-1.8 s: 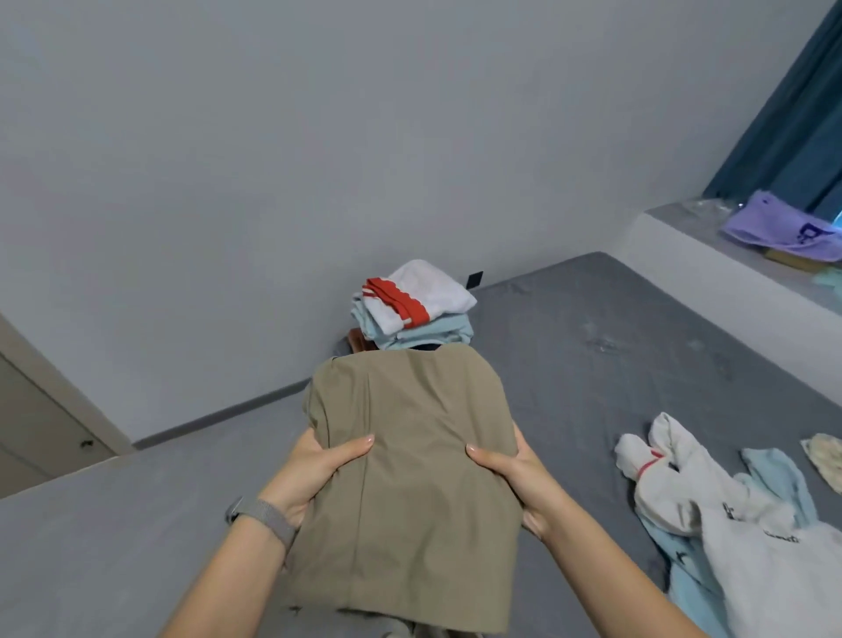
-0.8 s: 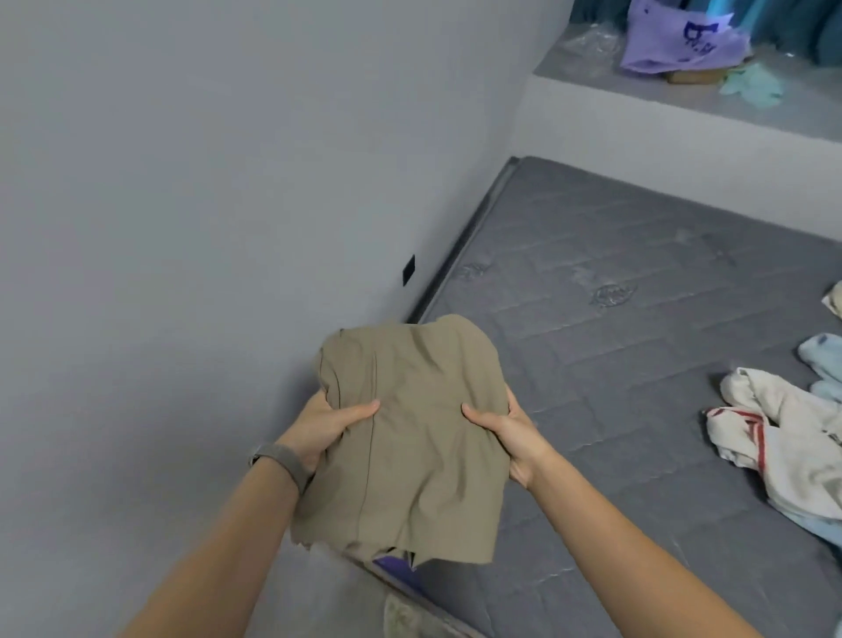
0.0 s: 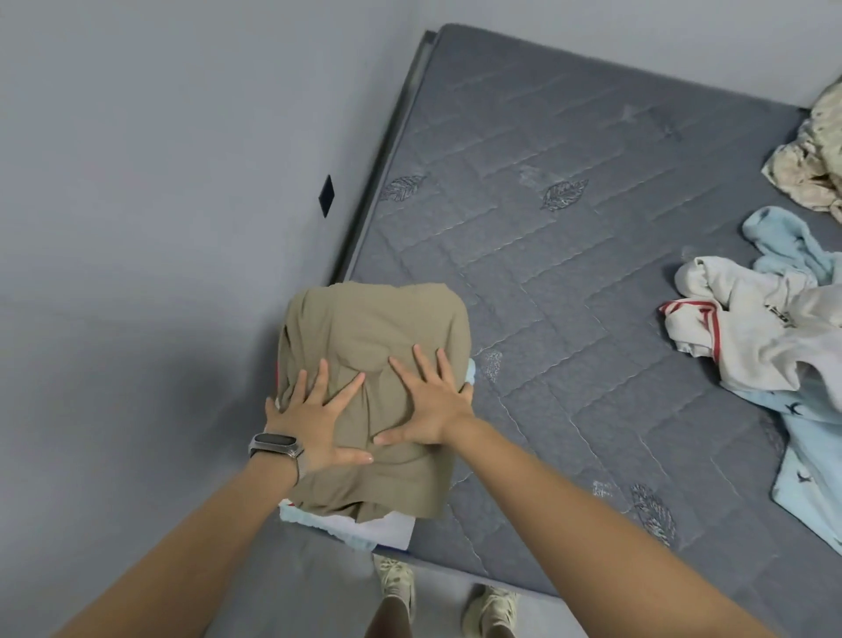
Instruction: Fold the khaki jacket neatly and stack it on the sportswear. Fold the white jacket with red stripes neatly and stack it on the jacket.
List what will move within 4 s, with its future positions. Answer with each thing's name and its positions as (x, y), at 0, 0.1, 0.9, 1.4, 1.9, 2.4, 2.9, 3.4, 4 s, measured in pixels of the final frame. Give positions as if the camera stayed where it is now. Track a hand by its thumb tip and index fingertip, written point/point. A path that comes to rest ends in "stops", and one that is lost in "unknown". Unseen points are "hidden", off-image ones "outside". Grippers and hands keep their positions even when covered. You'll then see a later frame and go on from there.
folded khaki jacket: (372, 395) (371, 393) (546, 381) hidden hidden hidden hidden hidden hidden
white hooded jacket with red stripes: (774, 326) (774, 326) (774, 326) (782, 352) (787, 363) outside outside outside outside
left hand: (376, 456)/(360, 369) (373, 453)/(357, 369) (735, 447)/(714, 423) (784, 440)/(777, 420) (825, 455)/(819, 437) outside outside outside outside
right hand: (376, 439)/(392, 352) (373, 437)/(388, 352) outside outside outside outside unknown

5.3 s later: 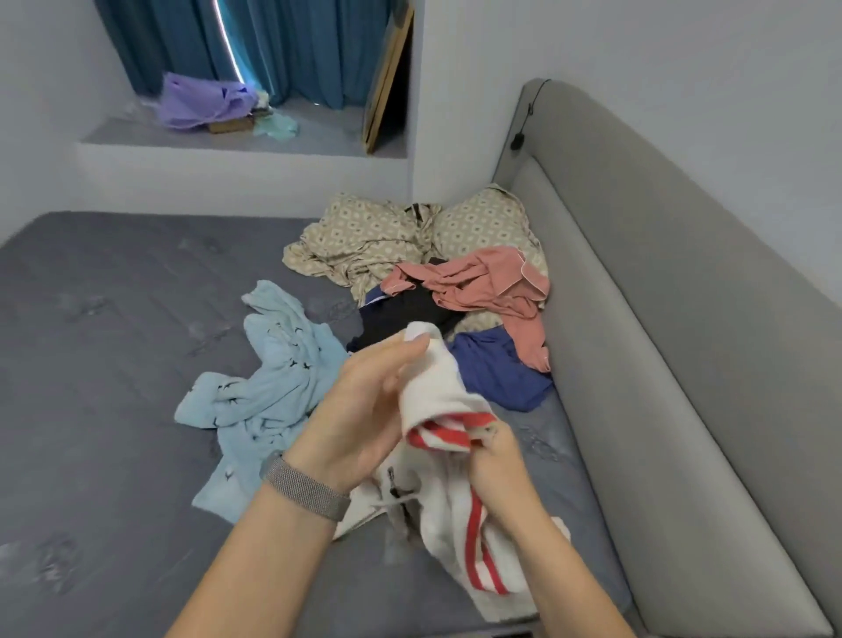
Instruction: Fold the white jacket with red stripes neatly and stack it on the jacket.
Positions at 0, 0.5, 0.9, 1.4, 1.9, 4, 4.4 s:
white hooded jacket with red stripes: (447, 487) (391, 481) (320, 500) (247, 421) (276, 450) (345, 474) (410, 437)
left hand: (438, 339)/(453, 346) (345, 365)/(372, 378) (311, 367)/(305, 403) (134, 271)/(113, 288) (168, 325)/(194, 316) (241, 380)/(269, 379) (303, 406)/(290, 386)
right hand: (437, 425)/(434, 410) (379, 352)/(394, 360) (273, 364)/(300, 338) (478, 322)/(474, 301) (435, 468)/(470, 447) (451, 448)/(434, 414) (483, 376)/(461, 361)

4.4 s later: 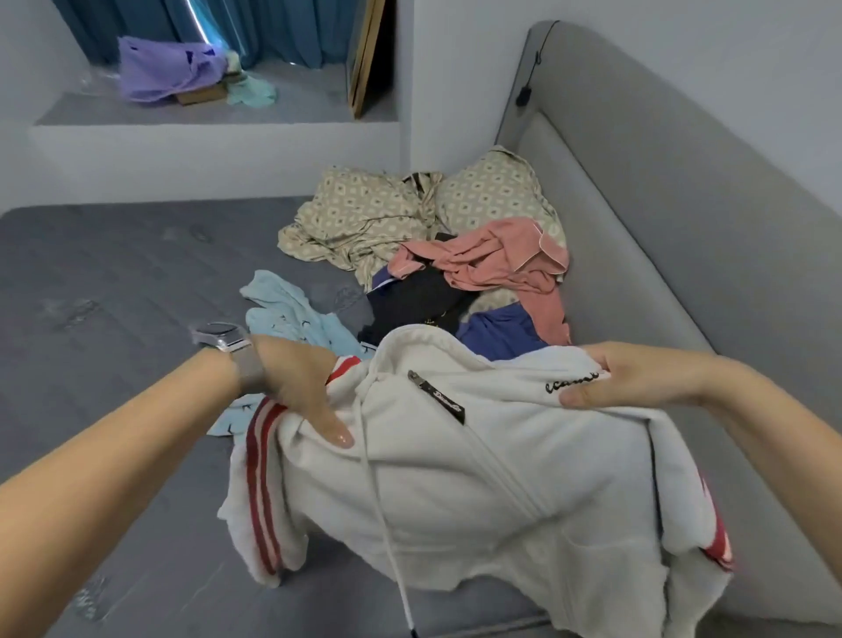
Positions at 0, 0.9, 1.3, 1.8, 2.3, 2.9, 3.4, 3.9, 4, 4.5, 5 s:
white hooded jacket with red stripes: (480, 480) (433, 439) (433, 453) (437, 473) (443, 535) (447, 547) (441, 515) (440, 526) (438, 528) (429, 526) (428, 504)
left hand: (351, 452)/(328, 422) (413, 457)/(392, 422) (395, 484)/(371, 466) (383, 537)/(386, 545) (352, 624)/(340, 613) (379, 629)/(366, 597) (412, 581)/(413, 576) (429, 558)/(436, 562) (445, 564)/(441, 567) (486, 606)/(487, 597) (478, 561)/(477, 553)
right hand: (559, 404)/(527, 384) (451, 431)/(462, 407) (490, 441)/(510, 425) (504, 509)/(508, 498) (541, 602)/(543, 580) (565, 564)/(572, 552) (596, 508)/(599, 502) (473, 582)/(446, 584) (470, 555)/(452, 542) (485, 480)/(480, 494) (493, 427)/(496, 419)

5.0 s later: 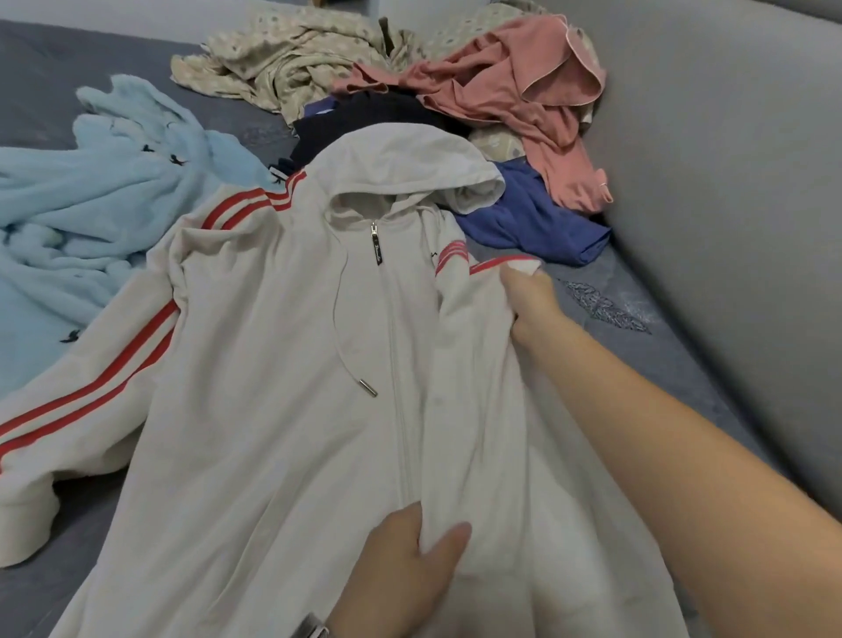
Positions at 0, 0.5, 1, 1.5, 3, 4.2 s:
white hooded jacket with red stripes: (362, 408) (367, 416) (371, 415) (363, 415) (360, 421) (334, 400)
left hand: (468, 513)/(464, 502) (495, 523)/(503, 507) (583, 614)/outside (501, 573)/(486, 561) outside/(246, 603) (149, 364)/(141, 399)
right hand: (496, 277)/(500, 273) (529, 359)/(521, 350) (566, 364)/(588, 334) (463, 335)/(491, 307) (340, 512)/(375, 387) (291, 200)/(296, 207)

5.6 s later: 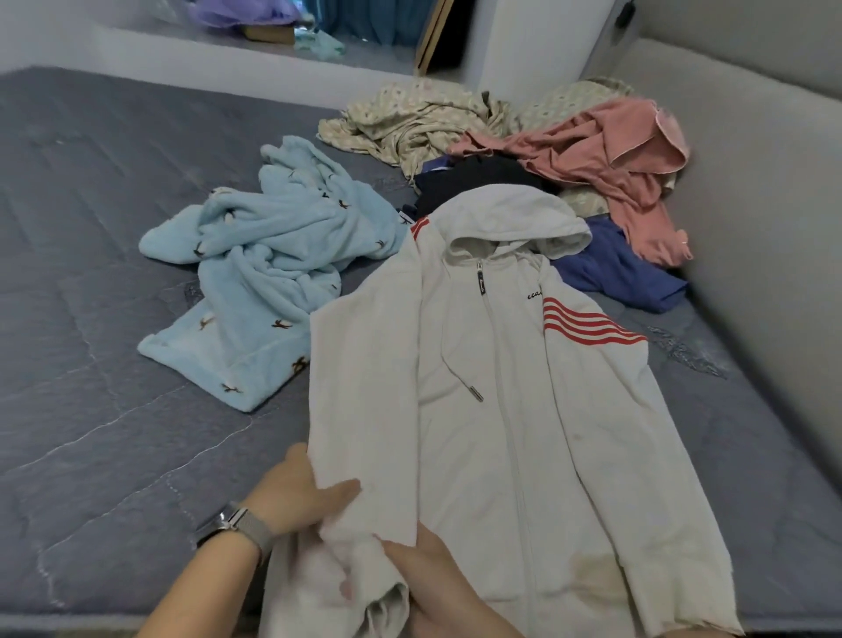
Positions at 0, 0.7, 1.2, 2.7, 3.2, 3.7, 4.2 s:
white hooded jacket with red stripes: (480, 428) (502, 391) (514, 350) (499, 391) (488, 399) (481, 393) (469, 400)
left hand: (357, 478)/(320, 450) (457, 357)/(448, 329) (517, 247)/(520, 240) (505, 360)/(492, 365) (516, 336)/(511, 314) (431, 264)/(390, 250) (393, 293)/(386, 268)
right hand: (348, 550)/(350, 524) (581, 392)/(584, 364) (556, 398)/(563, 375) (568, 397)/(568, 376) (567, 397)/(568, 377) (574, 295)/(584, 318) (570, 272)/(580, 288)

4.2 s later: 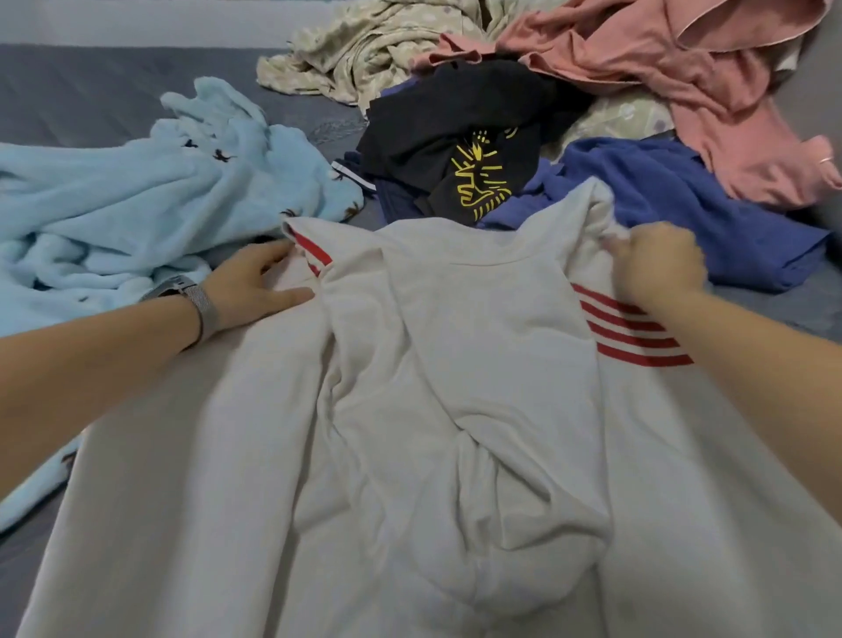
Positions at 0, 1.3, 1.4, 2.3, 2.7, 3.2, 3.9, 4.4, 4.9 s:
white hooded jacket with red stripes: (441, 460) outside outside outside outside outside outside outside outside
left hand: (308, 293)/(302, 251) outside outside outside outside outside outside unknown

